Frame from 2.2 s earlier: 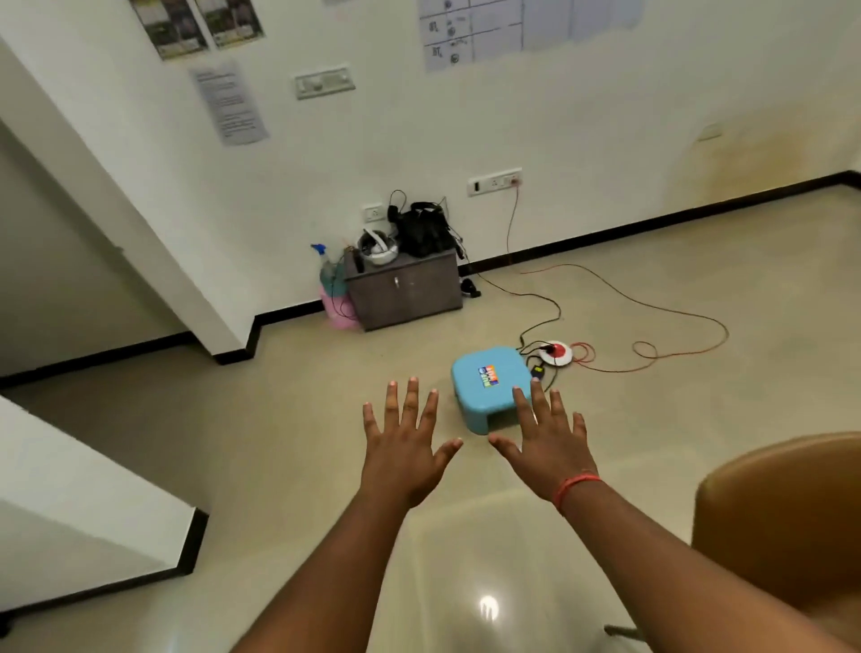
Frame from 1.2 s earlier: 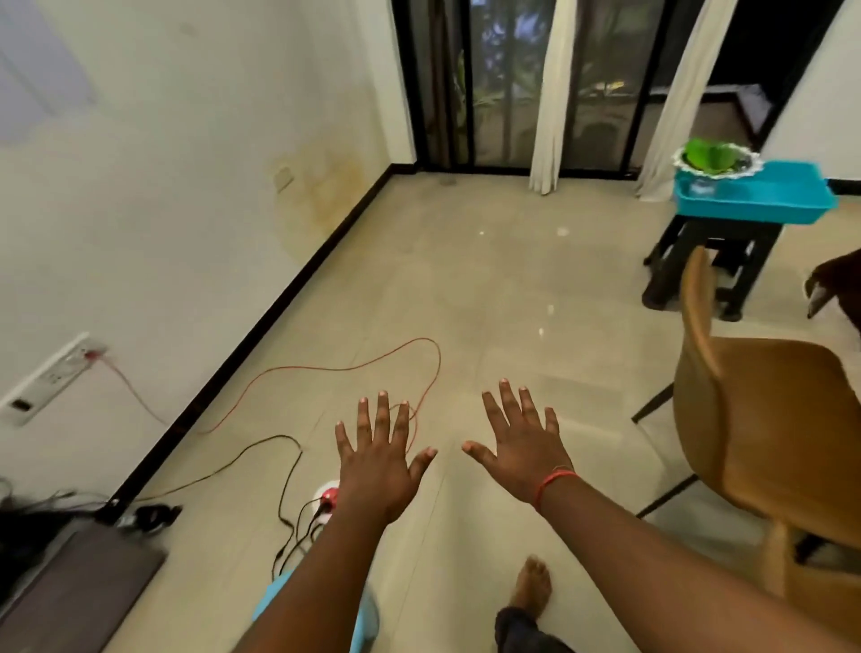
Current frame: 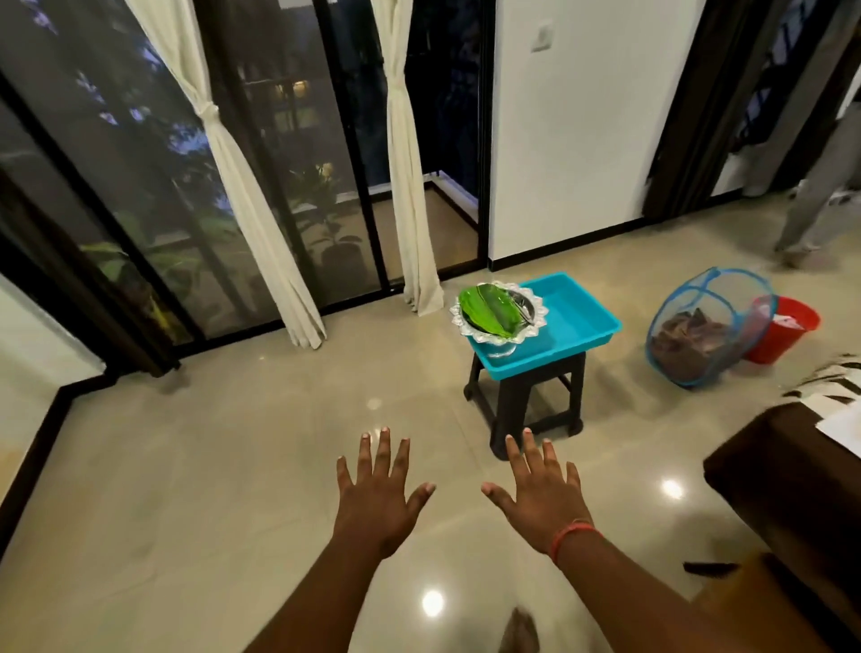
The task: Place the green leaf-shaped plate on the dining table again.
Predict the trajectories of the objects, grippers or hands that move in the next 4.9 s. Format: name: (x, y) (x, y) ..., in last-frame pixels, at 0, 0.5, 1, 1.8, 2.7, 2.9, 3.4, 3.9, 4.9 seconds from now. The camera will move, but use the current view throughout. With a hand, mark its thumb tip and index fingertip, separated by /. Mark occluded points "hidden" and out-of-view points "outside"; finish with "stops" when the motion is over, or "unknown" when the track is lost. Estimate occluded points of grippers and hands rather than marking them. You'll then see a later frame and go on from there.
green leaf-shaped plate: (490, 310) (490, 310) (490, 306) (487, 321) (601, 269) (654, 293) (821, 380) outside outside
green leaf-shaped plate: hidden hidden hidden hidden hidden hidden hidden outside (859, 317)
left hand: (430, 488)/(405, 439) (464, 314)/(446, 296) (471, 286)/(465, 292) (475, 306)/(473, 310) (584, 243)/(583, 238) (637, 260)/(636, 256) (818, 336)/(803, 330) outside (837, 298)/(819, 307)
right hand: (488, 485)/(513, 439) (506, 316)/(524, 307) (515, 306)/(523, 310) (518, 315)/(519, 315) (600, 273)/(608, 271) (665, 290)/(672, 297) outside outside outside

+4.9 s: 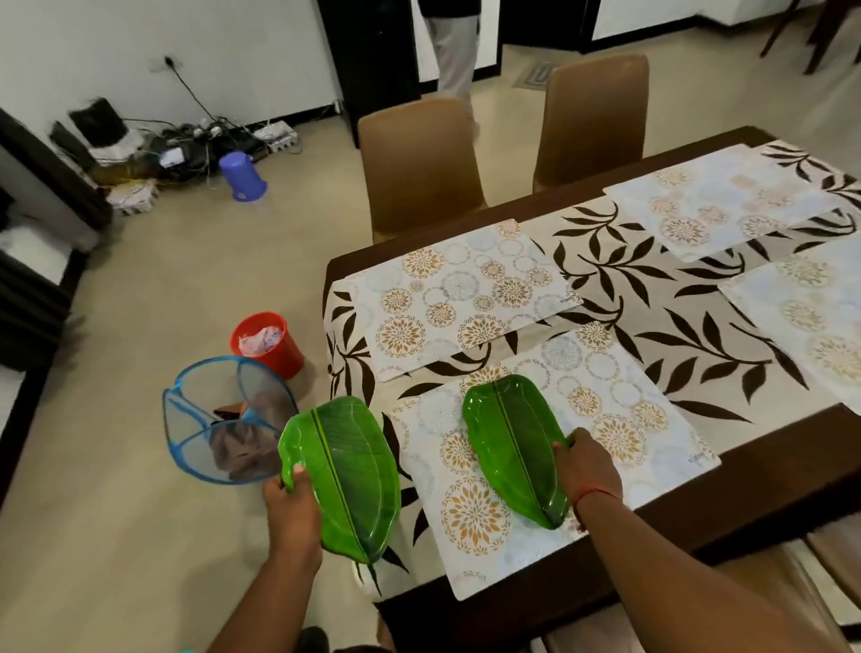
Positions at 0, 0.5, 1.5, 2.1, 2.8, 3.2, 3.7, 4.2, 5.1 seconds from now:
green leaf-shaped plate: (517, 447) (537, 434) (537, 434) (537, 434) hidden hidden hidden hidden hidden
green leaf-shaped plate: (340, 477) (366, 436) (304, 308) (416, 289) (403, 280) hidden hidden hidden hidden
green leaf-shaped plate: hidden hidden (270, 332) (248, 301) (207, 289) (54, 330) outside outside (130, 116)
left hand: (298, 460)/(298, 469) (333, 419)/(331, 429) (247, 309)/(251, 316) (211, 282)/(213, 295) (164, 275)/(168, 285) (8, 324)/(18, 332) outside outside (113, 111)/(119, 103)
right hand: (559, 440)/(567, 446) (404, 438)/(419, 432) (355, 306)/(353, 311) (455, 291)/(456, 297) (348, 256)/(351, 263) (88, 317)/(83, 314) outside outside (141, 126)/(149, 114)

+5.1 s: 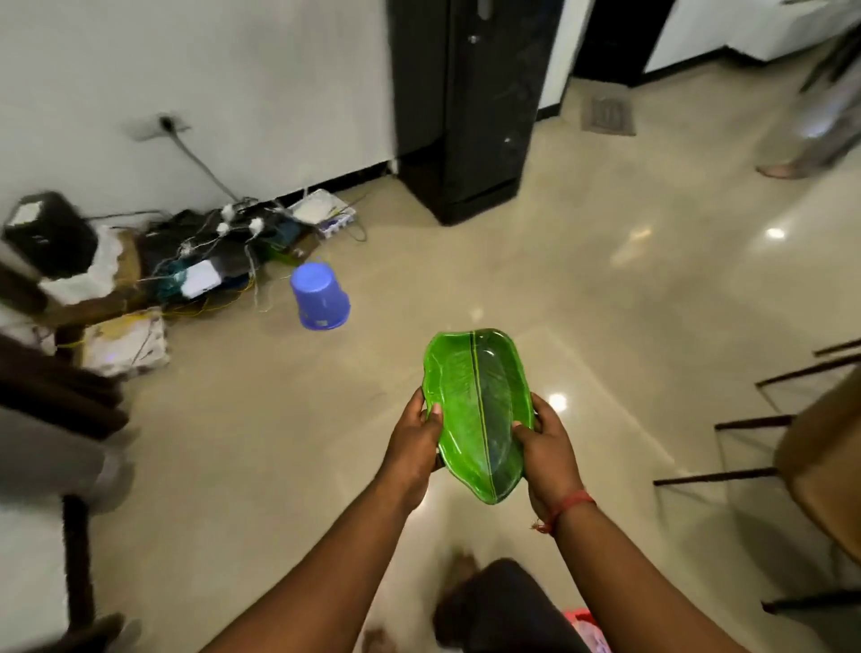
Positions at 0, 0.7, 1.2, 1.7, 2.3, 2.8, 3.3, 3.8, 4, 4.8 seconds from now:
green leaf-shaped plate: (478, 412) (623, 201) (703, 140) (831, 115) outside outside outside outside outside outside
left hand: (439, 410)/(444, 384) (594, 199)/(608, 182) (680, 133)/(699, 121) (808, 108)/(827, 97) outside outside outside outside outside outside
right hand: (510, 434)/(511, 396) (637, 230)/(644, 206) (709, 170)/(723, 158) (835, 143)/(847, 132) outside outside outside outside outside outside

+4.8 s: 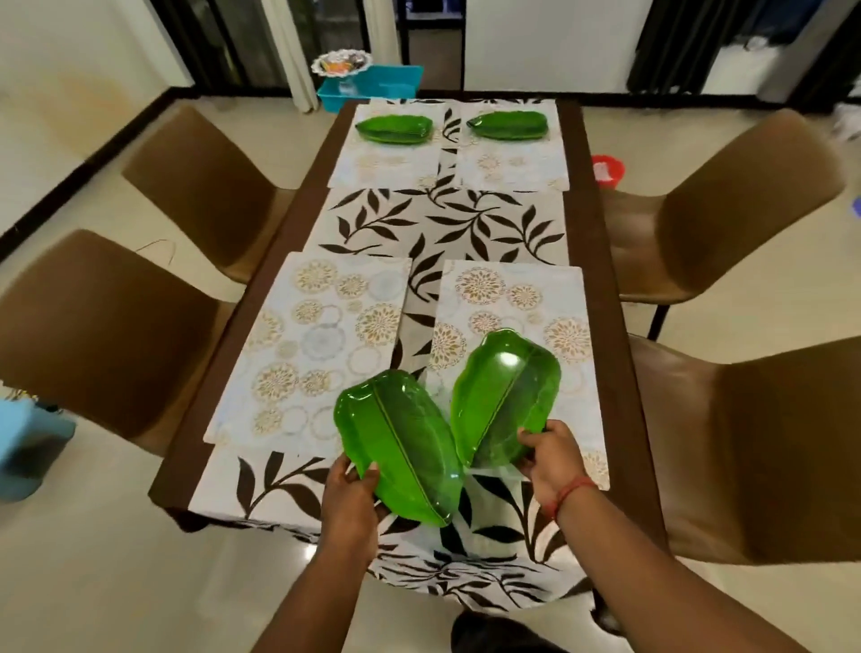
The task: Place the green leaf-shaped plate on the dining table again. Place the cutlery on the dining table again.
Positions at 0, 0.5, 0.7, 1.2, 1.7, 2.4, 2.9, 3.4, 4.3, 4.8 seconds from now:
green leaf-shaped plate: (504, 397) (527, 379) (529, 380) (525, 396) (525, 396) (525, 396) (525, 396) hidden hidden hidden
green leaf-shaped plate: (398, 447) (334, 377) (330, 362) (326, 343) (317, 348) (318, 368) (315, 361) (315, 361) hidden hidden
left hand: (375, 470)/(364, 447) (341, 403)/(321, 400) (336, 389)/(314, 385) (330, 368)/(310, 360) (264, 352)/(258, 349) (250, 372)/(255, 365) (246, 406)/(233, 396) outside outside outside
right hand: (520, 439)/(522, 427) (507, 406)/(509, 411) (512, 410)/(512, 416) (429, 379)/(420, 391) (368, 354)/(369, 347) (365, 367)/(383, 349) (283, 407)/(299, 379) outside/(21, 423) outside outside

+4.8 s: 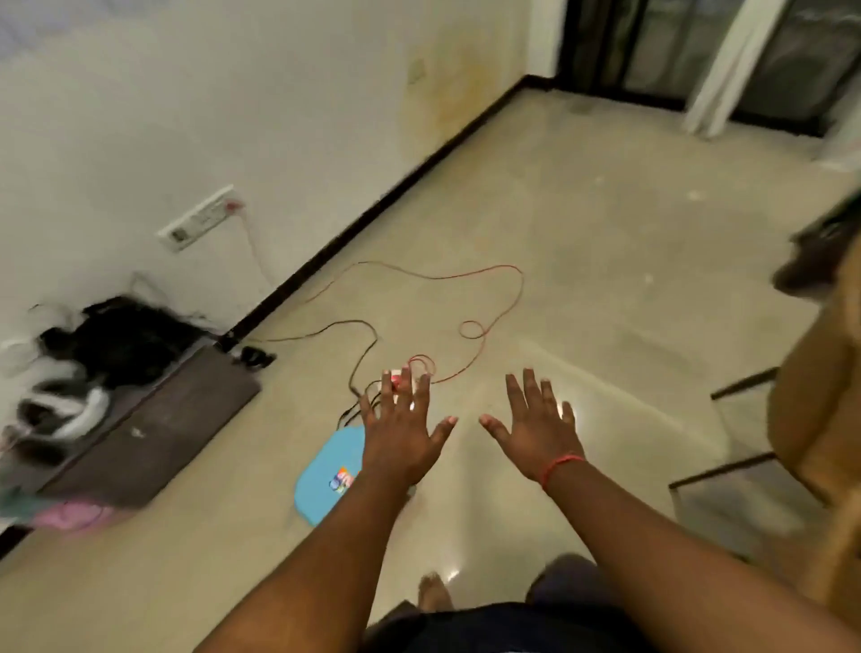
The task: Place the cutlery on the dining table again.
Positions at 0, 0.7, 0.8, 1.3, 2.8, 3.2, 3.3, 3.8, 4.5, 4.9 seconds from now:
left hand: (449, 417)/(420, 375) (659, 218)/(643, 194) (684, 190)/(667, 169) (811, 95)/(808, 79) outside outside outside outside outside outside
right hand: (486, 416)/(512, 374) (687, 221)/(716, 213) (712, 201)/(740, 198) (834, 108)/outside outside outside outside outside outside outside

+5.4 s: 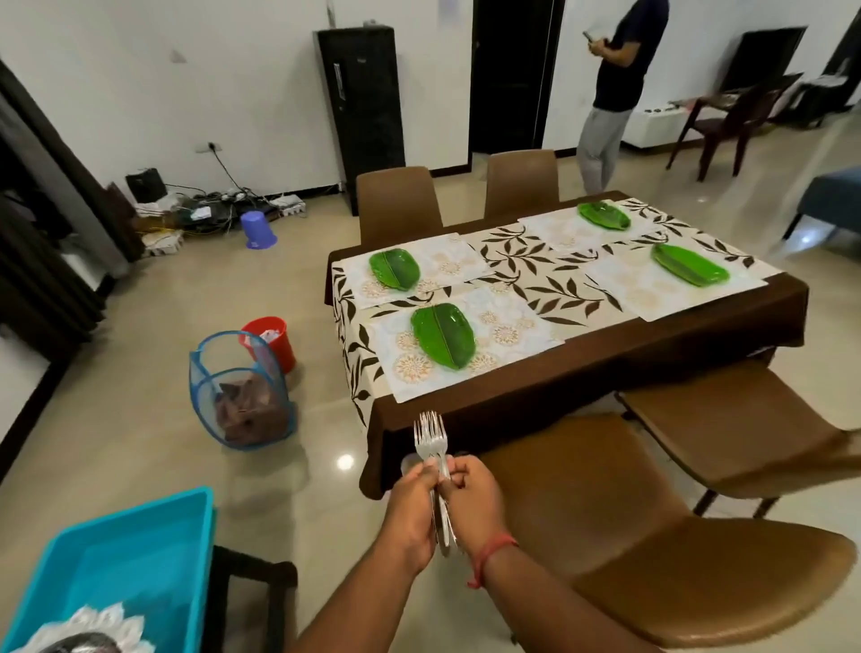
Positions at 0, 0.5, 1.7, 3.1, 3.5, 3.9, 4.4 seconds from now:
bunch of steel forks: (437, 474) (389, 392) (357, 320) (346, 297) (328, 270) (319, 245) (324, 243)
steel fork: hidden (413, 381) (489, 312) stops
steel fork: hidden hidden hidden hidden hidden (339, 248) (423, 251)
left hand: (432, 468)/(454, 466) (392, 389)/(402, 388) (360, 316)/(368, 315) (348, 296)/(358, 293) (330, 266)/(339, 266) (321, 243)/(328, 244) (327, 241)/(333, 243)
right hand: (441, 478)/(436, 476) (414, 393)/(406, 398) (499, 318)/(494, 320) (361, 308)/(356, 301) (344, 281)/(339, 276) (343, 257)/(340, 253) (426, 258)/(423, 255)

